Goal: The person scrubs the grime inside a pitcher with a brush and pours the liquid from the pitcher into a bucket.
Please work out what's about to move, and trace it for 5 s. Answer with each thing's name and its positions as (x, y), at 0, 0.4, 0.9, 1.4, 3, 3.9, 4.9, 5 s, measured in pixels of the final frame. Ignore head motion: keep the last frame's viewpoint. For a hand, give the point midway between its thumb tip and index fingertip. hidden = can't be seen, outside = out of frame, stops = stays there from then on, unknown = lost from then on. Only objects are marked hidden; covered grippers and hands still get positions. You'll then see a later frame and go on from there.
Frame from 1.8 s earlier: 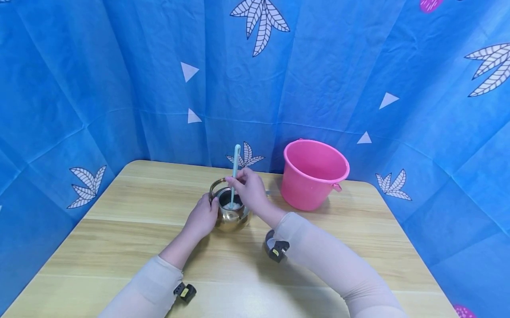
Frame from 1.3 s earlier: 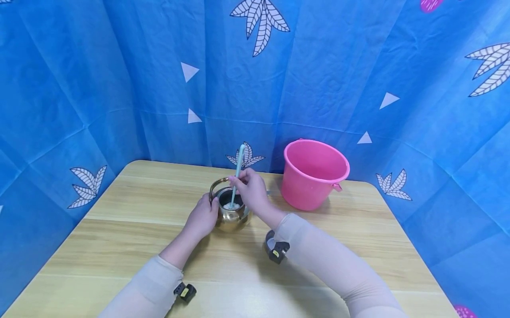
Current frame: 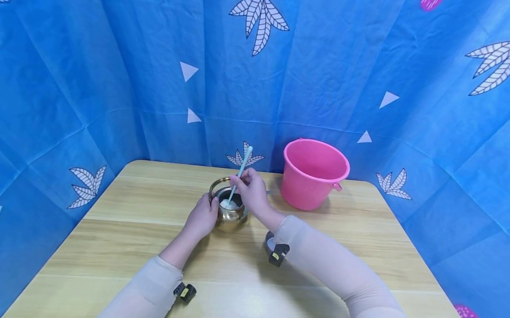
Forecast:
mint-handled sponge brush: (237, 183) (238, 181) (238, 181) (240, 180) (251, 177) (264, 173) (292, 172) (294, 173)
right hand: (230, 178) (232, 177) (233, 176) (235, 176) (250, 169) (265, 162) (298, 163) (300, 164)

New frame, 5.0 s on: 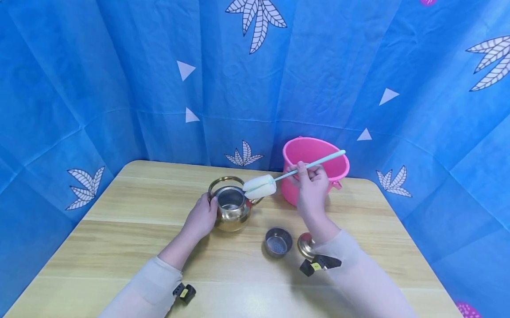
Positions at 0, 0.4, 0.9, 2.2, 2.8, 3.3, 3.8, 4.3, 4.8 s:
mint-handled sponge brush: (292, 172) (307, 174) (336, 177) (356, 187) (354, 195) (354, 201) (351, 204) (344, 207) (344, 212)
right hand: (298, 162) (314, 163) (345, 167) (363, 177) (361, 185) (362, 191) (359, 196) (354, 200) (354, 206)

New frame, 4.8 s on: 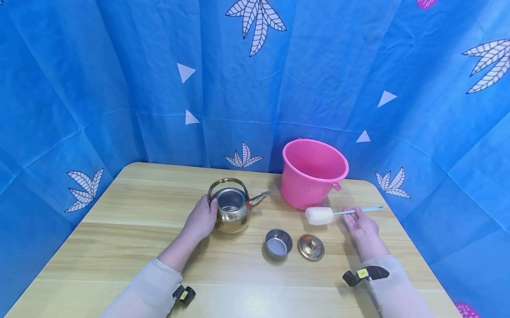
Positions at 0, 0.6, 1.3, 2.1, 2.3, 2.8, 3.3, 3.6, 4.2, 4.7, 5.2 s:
right hand: (354, 207) (352, 214) (349, 219) (351, 220) (353, 221) (360, 223) (365, 217) (364, 213) (359, 206) (352, 201) (341, 194)

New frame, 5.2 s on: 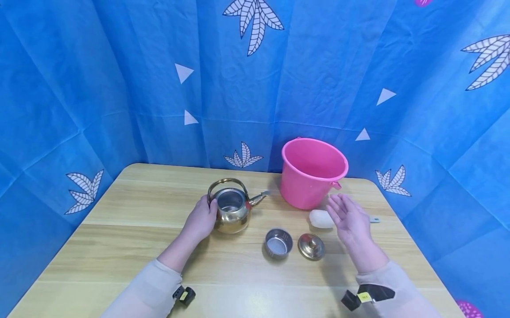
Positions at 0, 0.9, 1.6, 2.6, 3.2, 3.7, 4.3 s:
right hand: (341, 193) (317, 188) (299, 186) (279, 190) (272, 191) (265, 193) (259, 194)

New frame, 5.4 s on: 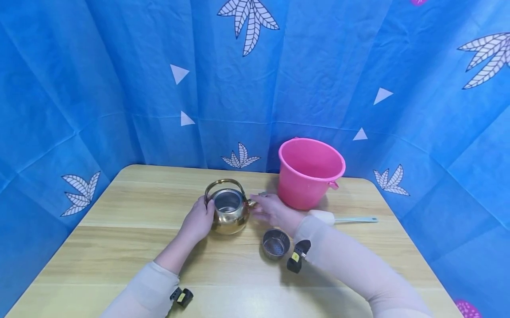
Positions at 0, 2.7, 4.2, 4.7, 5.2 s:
gold metal teapot pitcher: (229, 212) (233, 211) (247, 194) (253, 183) (261, 170)
left hand: (205, 198) (213, 196) (228, 179) (234, 168) (242, 154)

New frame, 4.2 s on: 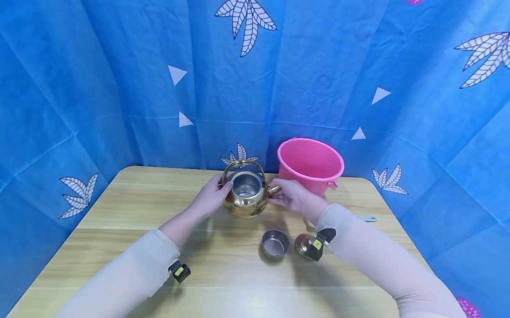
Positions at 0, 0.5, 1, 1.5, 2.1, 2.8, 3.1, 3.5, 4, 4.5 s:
gold metal teapot pitcher: (246, 194) (252, 183) (259, 170) (268, 156) (285, 145) (299, 141) (299, 138) (301, 139) stops
left hand: (227, 179) (233, 169) (240, 154) (251, 140) (267, 131) (280, 129) (281, 128) (283, 131) (285, 134) (284, 137)
right hand: (266, 186) (272, 176) (282, 163) (292, 149) (308, 137) (320, 135) (321, 133) (322, 133) (324, 134) (322, 137)

